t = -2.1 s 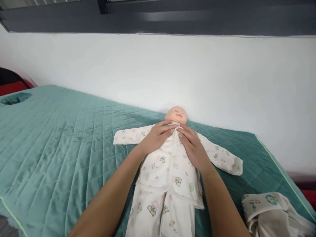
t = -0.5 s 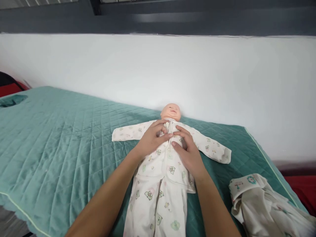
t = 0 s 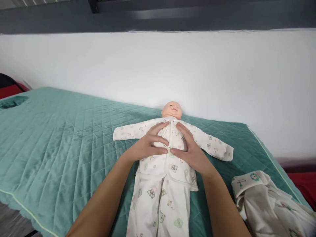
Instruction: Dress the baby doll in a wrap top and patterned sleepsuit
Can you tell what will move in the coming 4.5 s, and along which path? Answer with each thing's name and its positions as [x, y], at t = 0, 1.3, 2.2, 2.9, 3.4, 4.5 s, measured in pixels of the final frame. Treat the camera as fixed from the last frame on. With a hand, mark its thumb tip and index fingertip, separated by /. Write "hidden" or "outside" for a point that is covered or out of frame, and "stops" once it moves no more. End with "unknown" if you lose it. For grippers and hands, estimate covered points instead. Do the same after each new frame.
baby doll: [169, 128] [169, 128] [169, 128] [169, 128] [170, 126] [172, 134]
white bear-print baby shirt: [167, 153] [195, 155] [197, 163] [141, 143] [140, 146] [143, 145]
left hand: [168, 151]/[169, 148] [146, 121]/[146, 121] [149, 125]/[150, 120] [134, 126]/[134, 124] [133, 127]/[136, 122] [133, 130]/[134, 124]
right hand: [171, 148]/[176, 124] [198, 130]/[192, 131] [192, 136]/[188, 129] [169, 129]/[165, 123] [142, 128]/[139, 125] [147, 126]/[147, 123]

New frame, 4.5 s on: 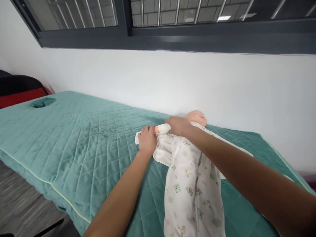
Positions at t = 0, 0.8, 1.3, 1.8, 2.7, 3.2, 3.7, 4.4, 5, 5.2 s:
baby doll: [189, 140] [190, 138] [190, 138] [185, 135] [180, 135] [176, 132] [176, 131] [189, 134] stops
white bear-print baby shirt: [163, 149] [162, 151] [222, 163] [217, 167] [213, 164] [210, 160] [212, 160] [232, 158] stops
left hand: [153, 134]/[154, 128] [158, 135]/[158, 128] [164, 136]/[166, 128] [218, 142]/[215, 142] [217, 147]/[217, 145] [208, 136]/[210, 135] [209, 137]/[211, 133] [177, 141]/[172, 132] [183, 128]/[181, 123] [186, 125]/[183, 121]
right hand: [168, 130]/[168, 128] [219, 146]/[212, 136] [224, 145]/[219, 139] [222, 143]/[219, 140] [227, 144]/[224, 144] [231, 144]/[230, 143] [236, 143]/[234, 142] [217, 141]/[215, 139] [206, 139]/[204, 135] [202, 141]/[203, 131]

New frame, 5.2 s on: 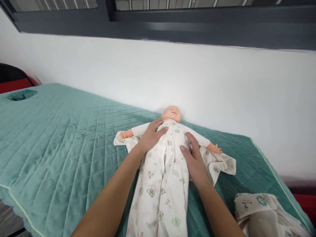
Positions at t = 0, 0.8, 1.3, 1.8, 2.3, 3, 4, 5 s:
white bear-print baby pants: [162, 181] [159, 182] [159, 193] [158, 202] [162, 206] [160, 206] [161, 188] [160, 199]
left hand: [168, 126]/[167, 121] [164, 127]/[165, 127] [170, 133]/[170, 135] [163, 135]/[160, 141] [144, 170]/[142, 171] [152, 174]/[150, 163] [157, 157]/[157, 149] [146, 194]/[148, 179]
right hand: [183, 145]/[187, 133] [174, 149]/[183, 131] [169, 151]/[175, 134] [170, 152]/[175, 154] [179, 155]/[181, 157] [183, 182]/[186, 187] [177, 183]/[185, 166] [172, 219]/[180, 224]

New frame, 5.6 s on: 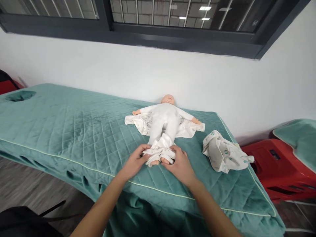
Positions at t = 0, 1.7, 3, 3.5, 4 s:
baby doll: [165, 117] [165, 117] [157, 111] [120, 107] [109, 105]
white bear-print baby pants: [159, 151] [167, 158] [130, 146] stops
left hand: [149, 153]/[151, 149] [144, 110]/[117, 106] [154, 112]/[159, 117] [111, 107]/[117, 114] [100, 107]/[105, 114]
right hand: [163, 161]/[169, 148] [227, 131]/[237, 135] unknown

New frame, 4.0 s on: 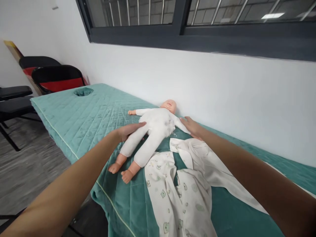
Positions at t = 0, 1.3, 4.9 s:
baby doll: [158, 123] [161, 129] [161, 129]
white bear-print baby shirt: [205, 161] [223, 176] hidden
white bear-print baby pants: [178, 197] outside hidden
left hand: [147, 124]/[148, 131] outside unknown
right hand: [184, 120]/[186, 124] [271, 200]/[247, 187] unknown

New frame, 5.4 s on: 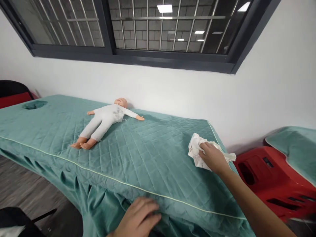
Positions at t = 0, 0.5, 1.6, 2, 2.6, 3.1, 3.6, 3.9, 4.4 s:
white wrap top with teal print: [205, 151] [167, 145] [165, 106] [158, 88] [140, 144] [141, 141] [141, 142] [143, 142] [144, 144]
white baby pants with teal print: hidden hidden [169, 154] [172, 160] [176, 164] [170, 163] [224, 163] [204, 161] [218, 157]
left hand: [151, 225]/[162, 222] [160, 152]/[156, 143] [158, 159]/[158, 145] [170, 168]/[175, 158] [164, 168]/[172, 157] [138, 152]/[139, 141] [139, 151]/[139, 146] [144, 151]/[145, 150] [167, 152]/[169, 151]
right hand: [202, 151]/[200, 152] [174, 130]/[174, 131] [166, 71]/[164, 71] [160, 32]/[155, 32] [172, 141]/[173, 138] [177, 158]/[175, 149] [228, 154]/[229, 144] [201, 172]/[203, 157] [216, 165]/[219, 162]

